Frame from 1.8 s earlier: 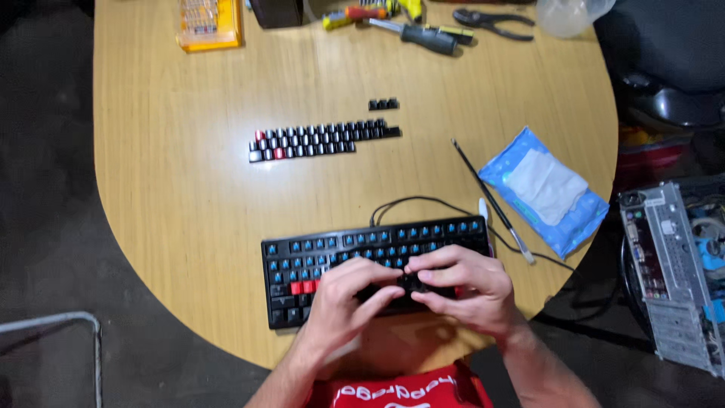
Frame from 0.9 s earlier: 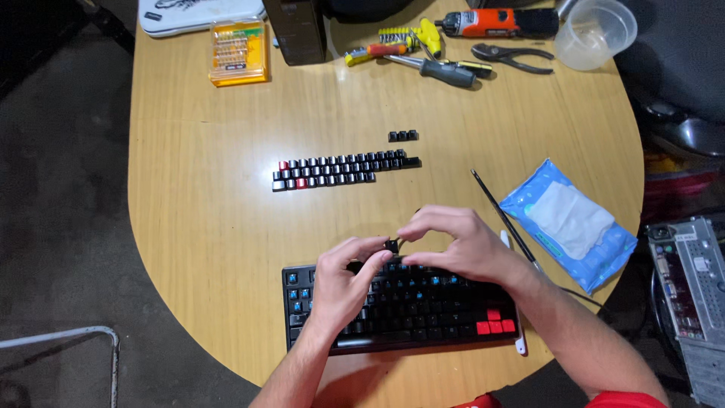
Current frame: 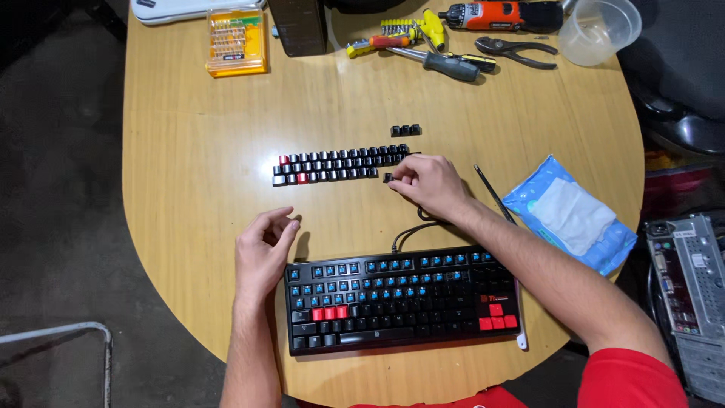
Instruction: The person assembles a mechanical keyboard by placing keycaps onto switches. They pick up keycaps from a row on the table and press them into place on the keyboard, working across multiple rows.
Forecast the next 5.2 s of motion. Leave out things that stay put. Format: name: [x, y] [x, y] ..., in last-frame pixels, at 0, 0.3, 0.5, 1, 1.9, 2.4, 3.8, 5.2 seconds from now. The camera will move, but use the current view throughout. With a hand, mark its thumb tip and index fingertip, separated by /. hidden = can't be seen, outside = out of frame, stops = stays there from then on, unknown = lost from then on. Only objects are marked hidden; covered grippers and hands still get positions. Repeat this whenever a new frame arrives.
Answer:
black keycap puller: [427, 214] [427, 214] [427, 214] [427, 214] [432, 210] [438, 294] [446, 294] [435, 223]
left hand: [297, 224]/[293, 211] [295, 229]/[293, 213] [296, 229]/[293, 213] [297, 231]/[293, 214] [296, 228]/[292, 213] [425, 300]/[425, 284] [405, 354]/[401, 263] [395, 281]/[391, 267]
right hand: [394, 186]/[395, 177] [391, 179]/[392, 175] [391, 180]/[392, 175] [382, 178]/[393, 175] [423, 215]/[428, 202] [432, 308]/[432, 280] [443, 310]/[444, 301] [429, 230]/[424, 216]

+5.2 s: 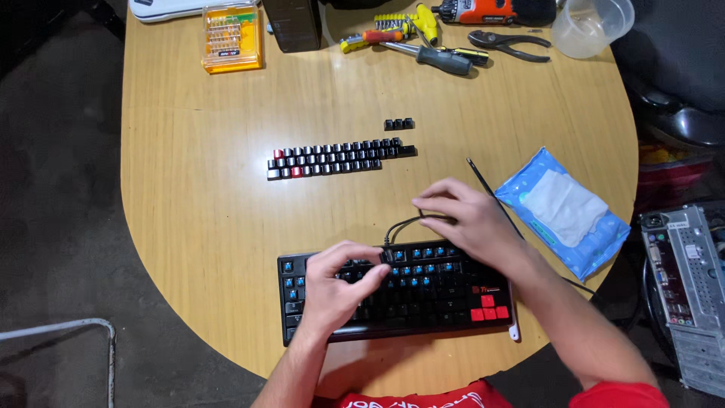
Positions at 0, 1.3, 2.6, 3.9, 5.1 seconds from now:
black keycap puller: [428, 213] [422, 215] [422, 215] [427, 212] [419, 291]
black keycap: [385, 257] [396, 171] [384, 163] stops
left hand: [388, 269]/[383, 255] [262, 210]/[257, 194] [274, 212]/[268, 200] [272, 214]/[269, 202] [415, 305]/[411, 277]
right hand: [421, 219]/[417, 206] [404, 179]/[405, 165] [395, 170]/[392, 162] [418, 223]/[424, 209] [419, 296]/[419, 282]

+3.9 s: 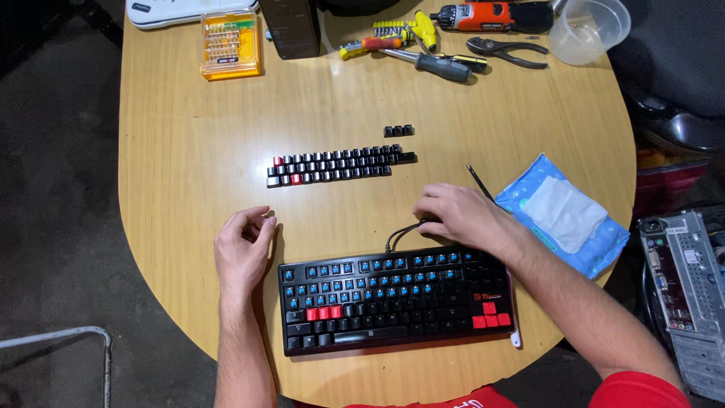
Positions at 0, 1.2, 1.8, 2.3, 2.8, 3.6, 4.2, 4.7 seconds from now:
black mechanical keyboard: [395, 299] [395, 299] [395, 299] [394, 298] [380, 294] stops
black keycap puller: [427, 220] [421, 302] [506, 304] [511, 327] [495, 320] [442, 292] [439, 289] [435, 293]
left hand: [272, 223]/[268, 211] [417, 315]/[413, 288] [357, 316]/[337, 285] [306, 314]/[275, 282] [281, 310]/[260, 281] [390, 337]/[357, 270] [378, 355]/[373, 255] [378, 353]/[371, 256]
right hand: [418, 231]/[425, 217] [421, 307]/[421, 292] [491, 314]/[502, 291] [494, 324]/[505, 308] [483, 324]/[495, 307] [432, 303]/[434, 287] [428, 299]/[427, 292] [427, 298]/[426, 293]

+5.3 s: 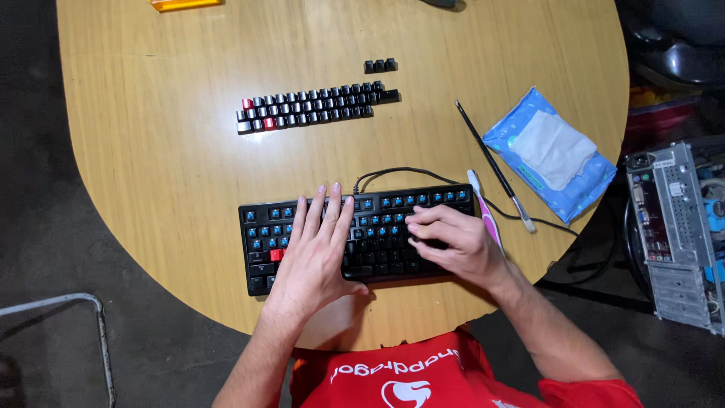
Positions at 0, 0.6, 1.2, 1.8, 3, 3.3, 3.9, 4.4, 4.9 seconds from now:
black keycap puller: [419, 230] [435, 241] [432, 233] [440, 230] [412, 115] [405, 111] [403, 110] [419, 182] [441, 288]
black keycap: hidden [413, 249] [406, 265] hidden [384, 113] [375, 108] stops
left hand: [364, 295]/[351, 200] [386, 295]/[367, 203] [404, 265]/[406, 258] [393, 251]/[395, 252] [216, 174]/[214, 165] [216, 173]/[216, 166] [217, 172]/[217, 166] [380, 244]/[366, 226] [429, 298]/[429, 294]
right hand: [410, 237]/[410, 234] [432, 255]/[442, 228] [439, 234]/[433, 215] [438, 229]/[424, 224] [389, 122]/[392, 111] [385, 118]/[386, 109] [383, 114]/[384, 103] [447, 168]/[433, 202] [439, 308]/[430, 279]

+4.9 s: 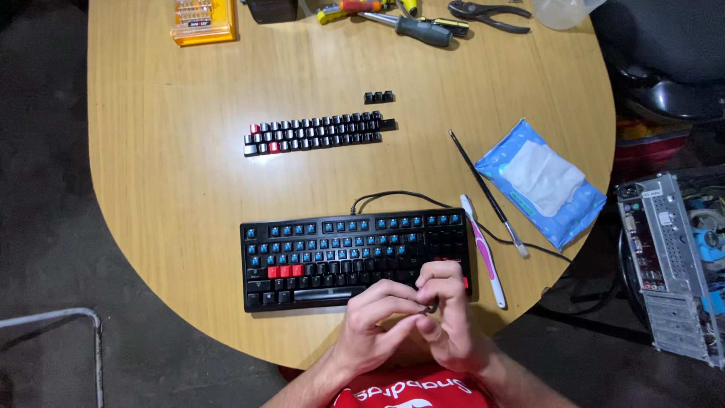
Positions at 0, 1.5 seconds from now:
black keycap puller: [432, 305] [431, 253]
left hand: [420, 315]/[421, 310] [388, 308]/[384, 218]
right hand: [428, 323]/[421, 295] [423, 260]/[425, 255]

